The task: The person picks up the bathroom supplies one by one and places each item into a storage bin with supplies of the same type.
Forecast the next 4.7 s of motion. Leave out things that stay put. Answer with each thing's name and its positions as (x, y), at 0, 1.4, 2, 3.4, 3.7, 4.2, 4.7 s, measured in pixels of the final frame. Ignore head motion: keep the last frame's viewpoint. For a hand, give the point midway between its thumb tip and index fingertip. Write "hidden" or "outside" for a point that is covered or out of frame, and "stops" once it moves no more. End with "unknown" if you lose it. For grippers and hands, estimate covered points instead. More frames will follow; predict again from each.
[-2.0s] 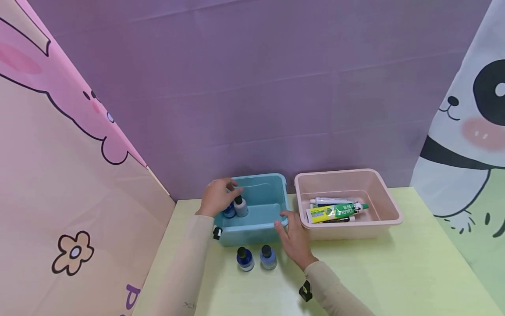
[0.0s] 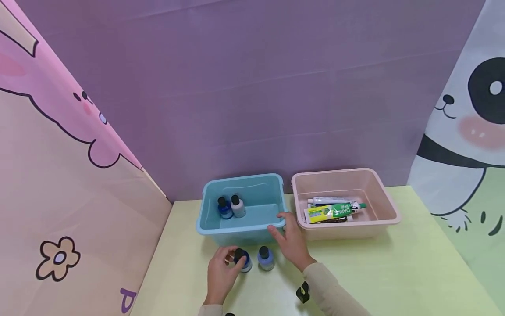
dark blue bottle with black cap: (243, 261) (243, 259) (240, 255) (234, 241) (231, 236) (230, 229) (229, 219)
left hand: (236, 250) (235, 248) (231, 244) (225, 228) (223, 223) (221, 216) (220, 206)

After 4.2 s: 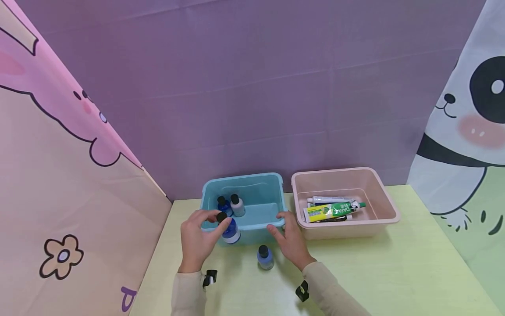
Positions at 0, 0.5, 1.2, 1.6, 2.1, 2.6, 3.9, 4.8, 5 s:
dark blue bottle with black cap: (229, 228) (228, 219) (230, 209) (230, 203) (230, 198) (233, 196) (245, 199) stops
left hand: (220, 215) (219, 206) (223, 197) (223, 190) (223, 186) (227, 184) (240, 188) stops

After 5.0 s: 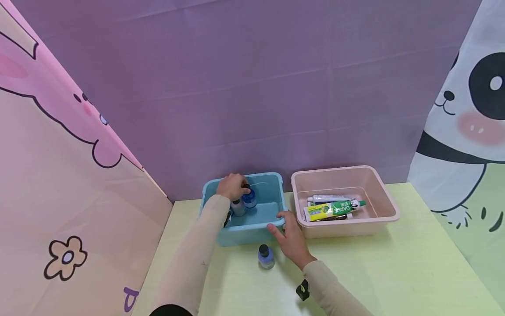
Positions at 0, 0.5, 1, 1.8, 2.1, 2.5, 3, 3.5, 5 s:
left hand: (243, 188) (243, 192) (244, 195) (244, 192) (244, 184) (246, 182) (243, 196) (229, 214) (259, 247)

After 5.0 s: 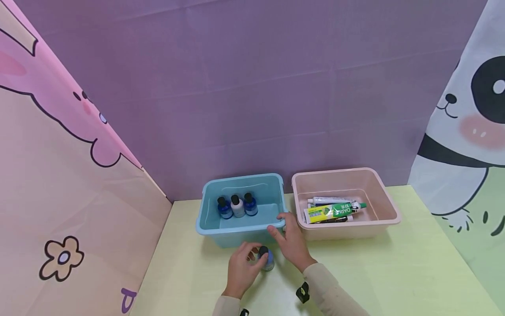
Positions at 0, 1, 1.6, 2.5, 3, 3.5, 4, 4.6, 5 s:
light blue bottle with black cap: (267, 259) (266, 259) (265, 259) (261, 256) (258, 253) (255, 250) (251, 246) (249, 242) (246, 238)
left hand: (259, 248) (259, 249) (258, 249) (253, 245) (249, 242) (245, 239) (242, 236) (240, 231) (236, 227)

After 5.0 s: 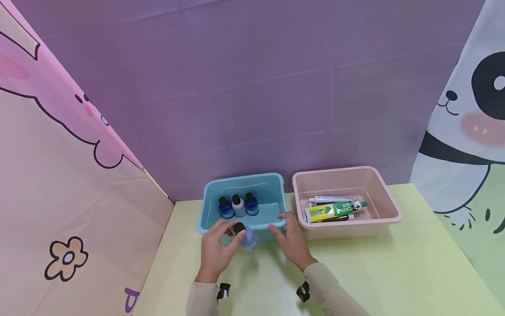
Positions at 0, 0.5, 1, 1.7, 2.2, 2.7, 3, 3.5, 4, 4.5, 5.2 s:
light blue bottle with black cap: (246, 238) (240, 232) (235, 224) (233, 217) (232, 213) (231, 211) (230, 210) (227, 208) stops
left hand: (237, 227) (229, 220) (225, 212) (223, 205) (223, 202) (222, 200) (221, 198) (219, 196) (218, 195) (217, 196) (216, 200)

